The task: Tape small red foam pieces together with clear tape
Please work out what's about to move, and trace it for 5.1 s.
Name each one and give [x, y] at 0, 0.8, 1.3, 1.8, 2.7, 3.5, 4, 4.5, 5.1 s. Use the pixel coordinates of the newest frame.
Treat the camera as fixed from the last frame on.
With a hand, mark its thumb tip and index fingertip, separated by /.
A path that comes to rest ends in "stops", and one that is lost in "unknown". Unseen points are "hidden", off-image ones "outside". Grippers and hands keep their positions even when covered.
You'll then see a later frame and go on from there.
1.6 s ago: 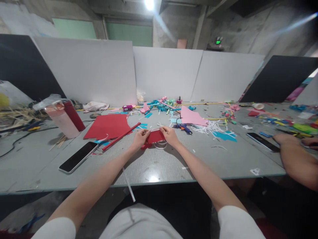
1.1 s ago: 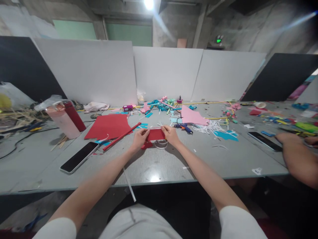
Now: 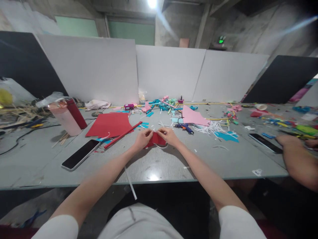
small red foam strip: [157, 139] [156, 137] [153, 135] [153, 135] [152, 136] [152, 138] [153, 136] [153, 137] [151, 135]
left hand: [153, 132]/[153, 135] [151, 129]/[151, 133] [149, 128]/[150, 132] [151, 129]/[152, 130] [150, 130]/[152, 131] [151, 132]/[152, 133] [150, 130]/[151, 132] [151, 129]/[152, 133] [146, 126]/[147, 130]
right hand: [157, 132]/[156, 135] [159, 132]/[160, 136] [152, 126]/[152, 127] [155, 127]/[154, 130] [152, 130]/[149, 130] [152, 131]/[150, 131] [153, 127]/[152, 129] [152, 129]/[153, 132] [155, 129]/[155, 132]

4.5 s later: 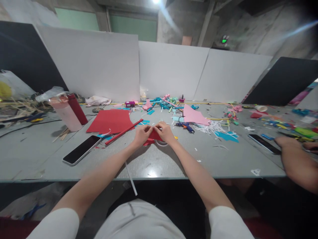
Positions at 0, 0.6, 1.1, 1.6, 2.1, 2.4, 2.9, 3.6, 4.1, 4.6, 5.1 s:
small red foam strip: [155, 135] [152, 132] [144, 126] [155, 133] [155, 133] [154, 133] stops
left hand: [152, 127]/[153, 131] [148, 124]/[148, 128] [138, 119]/[138, 122] [153, 126]/[153, 128] [153, 126]/[153, 129] [152, 126]/[152, 129] [152, 128]/[152, 130] stops
right hand: [153, 127]/[154, 130] [156, 127]/[156, 130] [164, 124]/[164, 128] [156, 125]/[156, 128] [157, 124]/[155, 126] [155, 127]/[152, 127] stops

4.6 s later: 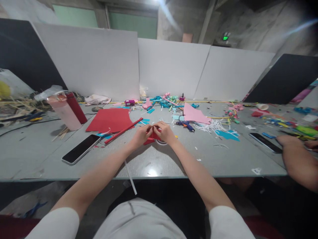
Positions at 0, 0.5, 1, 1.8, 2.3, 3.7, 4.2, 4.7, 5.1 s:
small red foam strip: [154, 134] [153, 134] [154, 134] [155, 131] hidden [155, 128] [155, 128] [154, 126] [154, 124]
right hand: [154, 128]/[152, 128] [154, 127]/[152, 128] [154, 127]/[152, 128] [157, 124]/[157, 125] [182, 116]/[180, 117] [152, 133]/[151, 124] [152, 130]/[153, 123] [153, 128]/[154, 121] [155, 124]/[157, 120]

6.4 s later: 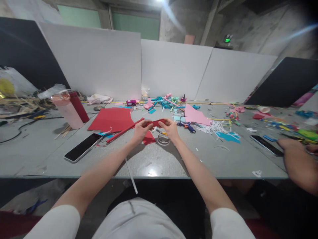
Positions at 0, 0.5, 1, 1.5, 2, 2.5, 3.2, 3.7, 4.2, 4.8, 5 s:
left hand: [154, 124]/[152, 123] [154, 124]/[152, 123] [154, 124]/[153, 123] [154, 124]/[152, 123] [157, 127]/[155, 127] [156, 127]/[155, 130] [159, 132]/[155, 138] stops
right hand: [159, 122]/[159, 121] [159, 122]/[159, 121] [159, 122]/[160, 122] [159, 122]/[160, 122] [157, 124]/[158, 125] [157, 124]/[157, 126] [158, 123]/[159, 127] [164, 118]/[164, 118] [158, 122]/[161, 128] [155, 126]/[157, 130] [155, 126]/[155, 130]

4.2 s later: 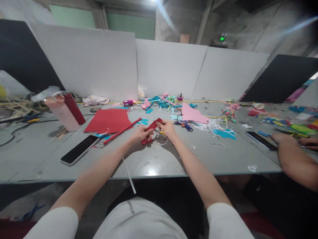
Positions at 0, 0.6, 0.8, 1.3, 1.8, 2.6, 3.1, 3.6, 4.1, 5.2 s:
small red foam strip: [154, 125] [154, 126] [154, 127] [153, 128] [153, 130] [149, 129] [152, 128] [152, 126] [139, 119] [147, 122]
thin tape roll: [161, 138] [161, 138] [161, 138] [161, 138] [161, 138] [161, 138] [161, 138] [161, 138] [159, 137] [158, 128]
left hand: [155, 129]/[153, 135] [156, 130]/[155, 134] [155, 129]/[153, 136] [156, 130]/[155, 133] [156, 130]/[155, 134] [149, 125]/[147, 130] [153, 126]/[150, 128] [152, 124]/[150, 127] [137, 119]/[136, 122] [145, 123]/[145, 123]
right hand: [156, 122]/[158, 128] [152, 126]/[154, 130] [152, 126]/[153, 130] [155, 122]/[156, 130] [154, 123]/[158, 131] [152, 130]/[150, 124] [153, 129]/[153, 130] [154, 124]/[155, 128] [151, 133]/[151, 133] [160, 123]/[158, 123]

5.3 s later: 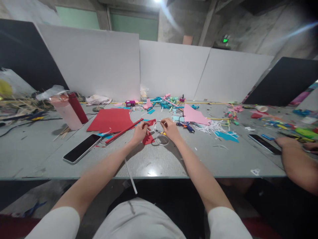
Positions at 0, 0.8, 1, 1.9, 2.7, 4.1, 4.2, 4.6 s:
small red foam strip: [149, 123] [152, 122] [151, 121] [151, 118] [148, 117] [153, 128] stops
thin tape roll: [159, 128] [157, 130] [155, 131] [155, 131] [157, 132] [161, 133] stops
right hand: [161, 123]/[160, 124] [161, 127]/[158, 125] [157, 127]/[156, 125] [152, 126]/[151, 130] [155, 125]/[155, 126] [157, 125]/[158, 128] stops

